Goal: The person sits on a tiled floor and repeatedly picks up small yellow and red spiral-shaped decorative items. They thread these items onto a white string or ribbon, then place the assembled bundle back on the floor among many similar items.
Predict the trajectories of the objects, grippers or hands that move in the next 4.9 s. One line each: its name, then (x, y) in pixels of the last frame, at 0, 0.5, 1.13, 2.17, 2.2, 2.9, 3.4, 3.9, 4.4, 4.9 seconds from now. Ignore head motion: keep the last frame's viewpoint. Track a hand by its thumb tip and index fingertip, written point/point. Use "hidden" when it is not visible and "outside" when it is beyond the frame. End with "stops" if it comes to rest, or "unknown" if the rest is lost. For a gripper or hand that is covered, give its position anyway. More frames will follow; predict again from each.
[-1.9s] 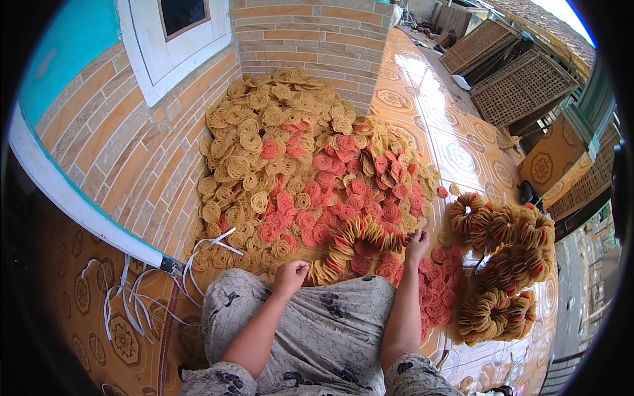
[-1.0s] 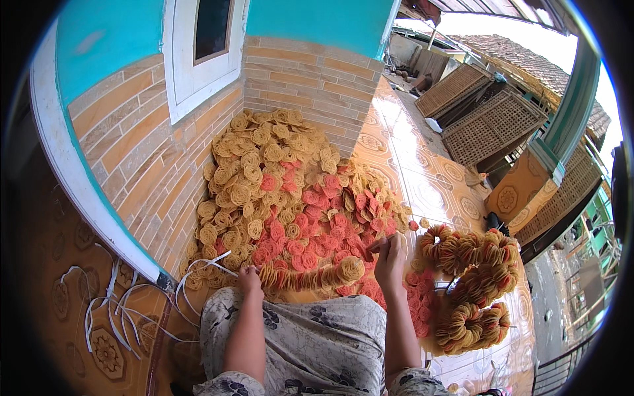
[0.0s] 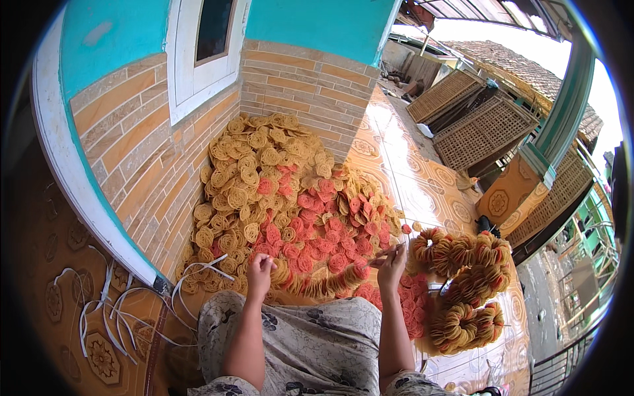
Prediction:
string of yellow and red spirals: (319, 285) (301, 276) (300, 279) (299, 282) stops
left hand: (270, 257)/(272, 260) (238, 266)/(240, 268) (233, 267)/(235, 268) (230, 269)/(232, 270) (229, 269)/(232, 269) (224, 267)/(227, 266) (225, 264)/(227, 264) (223, 262)/(222, 259) (241, 265)/(232, 257) (239, 258)/(237, 263)
right hand: (392, 247)/(389, 251) (360, 270)/(359, 266) (371, 272)/(378, 261) (369, 271)/(368, 266) (371, 271)/(371, 266) (360, 290)/(356, 293) (362, 275)/(358, 277) (357, 275)/(351, 272) (355, 276)/(351, 273) (361, 275)/(357, 273)

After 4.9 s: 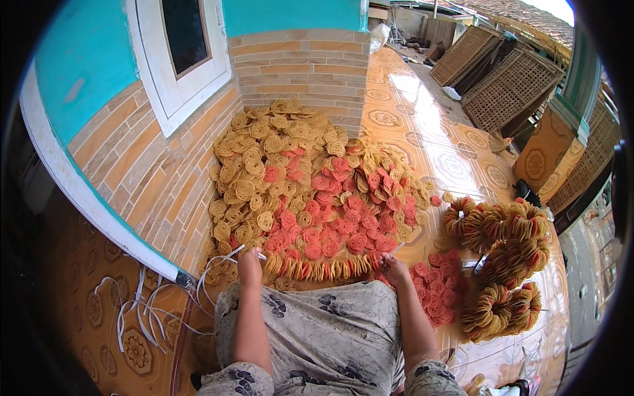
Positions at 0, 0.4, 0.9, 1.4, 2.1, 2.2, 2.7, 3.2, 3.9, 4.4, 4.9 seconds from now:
string of yellow and red spirals: (321, 269) (316, 266) (318, 265) (311, 271) (317, 283) (317, 284) (310, 285) (327, 269) (334, 264) (329, 266) (325, 270)
left hand: (257, 247)/(257, 252) (236, 250)/(245, 257) (262, 254)/(249, 248) (297, 254)/(291, 250) (312, 270)/(300, 260) (314, 274)/(302, 263) (316, 263)/(313, 268) (328, 257)/(321, 254) (313, 268)/(313, 277) (296, 259)/(299, 265) (318, 255)/(321, 261)
right hand: (387, 255)/(383, 253) (380, 252)/(376, 250) (381, 254)/(379, 253) (338, 254)/(336, 254) (320, 270)/(319, 266) (320, 272)/(320, 272) (315, 276)/(315, 272) (330, 252)/(330, 255) (348, 252)/(350, 257) (350, 247)/(349, 250) (335, 254)/(336, 255)

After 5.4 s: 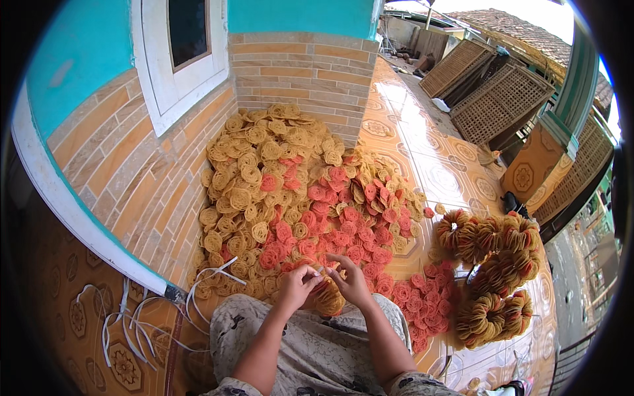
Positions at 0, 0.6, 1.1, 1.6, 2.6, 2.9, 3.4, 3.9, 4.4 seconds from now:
string of yellow and red spirals: (323, 292) (320, 292) (318, 291) (320, 289) (325, 281) (329, 282) (315, 281) (356, 262) (527, 244)
left hand: (322, 276)/(317, 274) (318, 277)/(316, 278) (309, 276)/(307, 276) (312, 277)/(308, 278) (310, 278)/(306, 282) (304, 278)/(303, 283) (283, 265)/(306, 270) (284, 263)/(302, 265) (274, 258)/(290, 260)
right hand: (326, 271)/(327, 261) (325, 271)/(327, 272) (324, 273)/(321, 279) (333, 261)/(326, 266) (349, 258)/(351, 260) (353, 260)/(354, 262) (352, 254)/(341, 262) (389, 238)/(370, 244) (557, 231)/(548, 232)

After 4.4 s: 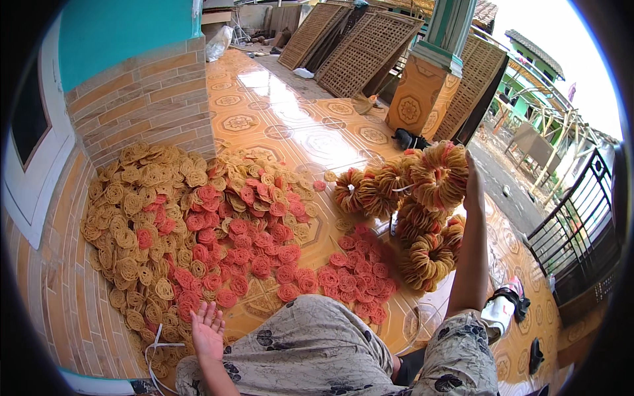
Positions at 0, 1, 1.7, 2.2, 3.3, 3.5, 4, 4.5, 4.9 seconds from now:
string of yellow and red spirals: (439, 176) (418, 217) stops
white ribbon strip: hidden (148, 353) (162, 350) (197, 295) (214, 294) (209, 287) (210, 287) (210, 287) (211, 294)
thin threading needle: hidden hidden (314, 234) (219, 268) (221, 275) (224, 272) (224, 280) stops
left hand: (189, 311)/(205, 303) (156, 327)/(153, 323) (174, 324)/(175, 322) (204, 289)/(205, 289) (218, 297)/(221, 296) (211, 293)/(213, 294) (209, 291)/(211, 291) (209, 293)/(211, 292) (211, 302)/(211, 300)
right hand: (469, 153)/(459, 155) (337, 247)/(344, 242) (311, 236)/(314, 239) (218, 274)/(219, 277) (217, 274)/(219, 277) (215, 284)/(218, 282) (213, 287)/(215, 290) stops

